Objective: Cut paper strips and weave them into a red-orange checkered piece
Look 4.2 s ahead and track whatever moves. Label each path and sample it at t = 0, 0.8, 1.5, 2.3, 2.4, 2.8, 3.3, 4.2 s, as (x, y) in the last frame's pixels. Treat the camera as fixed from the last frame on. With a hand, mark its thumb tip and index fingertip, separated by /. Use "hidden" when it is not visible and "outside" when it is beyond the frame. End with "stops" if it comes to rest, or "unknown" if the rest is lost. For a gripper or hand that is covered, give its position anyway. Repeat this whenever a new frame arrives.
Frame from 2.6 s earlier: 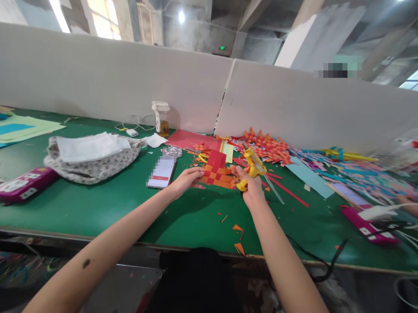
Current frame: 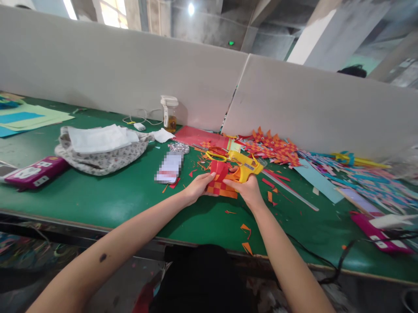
yellow hot glue gun: (246, 163) (245, 165) (239, 166) (235, 168) (236, 167) (236, 168) (239, 166) (246, 165)
left hand: (216, 172)/(221, 176) (220, 176)/(219, 177) (219, 182)/(216, 176) (218, 179)/(217, 178) (218, 179)/(218, 178) (219, 178)/(218, 177) (222, 182)/(221, 176) (218, 187)/(216, 173)
right hand: (226, 181)/(233, 170) (227, 179)/(232, 176) (226, 181)/(230, 180) (222, 184)/(226, 182) (223, 183)/(227, 181) (223, 184)/(227, 180) (226, 181)/(229, 177) (228, 177)/(232, 176)

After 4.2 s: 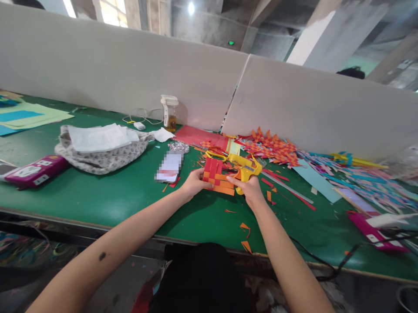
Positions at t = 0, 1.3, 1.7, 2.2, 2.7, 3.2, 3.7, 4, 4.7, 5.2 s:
yellow hot glue gun: (246, 164) (243, 165) (242, 167) (248, 166) (244, 175) (240, 178) (243, 177) (260, 169) stops
red-orange woven paper piece: (217, 178) (214, 180) (215, 185) (218, 186) stops
left hand: (218, 186)/(216, 173) (217, 180)/(214, 173) (209, 181)/(207, 167) (219, 187)/(215, 183) (210, 177)/(212, 180) (209, 179)/(210, 180) (210, 180)/(211, 179) (210, 183)/(213, 179) (215, 183)/(213, 178) (217, 184)/(213, 178)
right hand: (228, 177)/(232, 175) (226, 179)/(232, 177) (228, 177)/(233, 176) (233, 175)/(240, 180) (241, 182)/(247, 176) (240, 185)/(244, 177) (241, 184)/(247, 178) (250, 176)/(254, 176) stops

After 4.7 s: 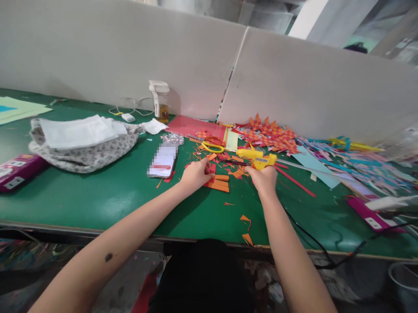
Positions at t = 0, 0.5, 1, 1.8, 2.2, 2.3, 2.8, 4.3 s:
yellow hot glue gun: (257, 157) (257, 158) (260, 157) (259, 157) (255, 160) (250, 167) (238, 175) (258, 166)
left hand: (212, 175)/(210, 170) (215, 176)/(210, 170) (224, 185)/(211, 174) (225, 186)/(213, 186) (212, 175)/(209, 182) (209, 172)/(208, 180) (209, 172)/(208, 181) (210, 183)/(209, 179)
right hand: (246, 167)/(251, 169) (247, 167)/(252, 169) (246, 163)/(253, 164) (248, 165)/(252, 166) (246, 170)/(248, 170) (243, 175)/(245, 174) (241, 181)/(243, 172) (248, 172)/(254, 174)

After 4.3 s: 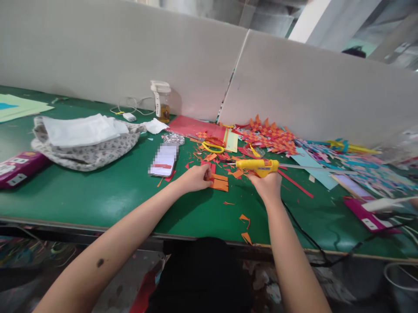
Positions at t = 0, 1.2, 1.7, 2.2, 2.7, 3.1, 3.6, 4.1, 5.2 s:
yellow hot glue gun: (257, 166) (260, 166) (259, 165) (255, 166) (234, 164) (230, 168) (229, 167) (228, 165) (250, 159)
left hand: (210, 183)/(209, 178) (216, 187)/(209, 180) (204, 160)/(207, 158) (207, 173)/(211, 168) (201, 181)/(207, 183) (202, 182)/(208, 184) (200, 182)/(207, 184) (201, 179)/(203, 168) (204, 178)/(200, 181)
right hand: (248, 173)/(254, 175) (251, 171)/(256, 174) (251, 171)/(256, 174) (248, 171)/(253, 175) (233, 168)/(236, 163) (234, 173)/(235, 169) (236, 172)/(235, 169) (235, 171)/(234, 166) (243, 165)/(247, 165)

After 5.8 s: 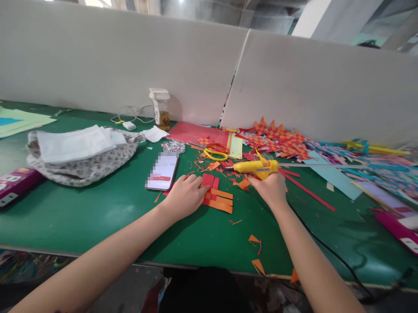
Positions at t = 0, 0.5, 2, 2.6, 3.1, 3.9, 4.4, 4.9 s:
yellow hot glue gun: (257, 168) (258, 167) (260, 183) (255, 178) (272, 175) (278, 180) stops
red-orange woven paper piece: (214, 196) (215, 195) (213, 188) (201, 158) (204, 169) (208, 176) stops
left hand: (204, 193)/(206, 189) (202, 193)/(217, 180) (209, 194)/(203, 196) (201, 169)/(194, 161) (206, 175)/(204, 170) (208, 178)/(210, 178) (206, 175)/(209, 174) (206, 175)/(209, 175)
right hand: (249, 175)/(255, 174) (251, 175)/(256, 174) (266, 164)/(277, 177) (254, 184)/(266, 179) (272, 176)/(279, 174) (239, 169)/(238, 162) (222, 172)/(234, 154) (218, 162)/(224, 159)

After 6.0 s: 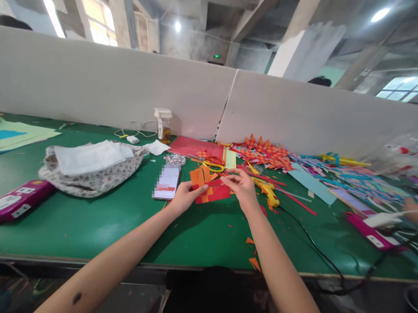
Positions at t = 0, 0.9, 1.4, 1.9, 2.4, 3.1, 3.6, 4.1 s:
red-orange woven paper piece: (210, 186) (209, 186) (206, 182) (203, 180) (199, 175) (215, 205) (217, 202) (203, 176)
left hand: (208, 186)/(209, 187) (208, 188)/(207, 189) (205, 182)/(206, 182) (203, 180)/(204, 181) (198, 175)/(199, 176) (216, 204)/(203, 210) (213, 197)/(215, 201) (204, 181)/(202, 176)
right hand: (223, 178)/(228, 173) (236, 170)/(241, 170) (215, 181)/(222, 171) (215, 182)/(223, 173) (228, 174)/(235, 174) (224, 176)/(227, 171) (232, 159)/(229, 159) (208, 161)/(210, 157)

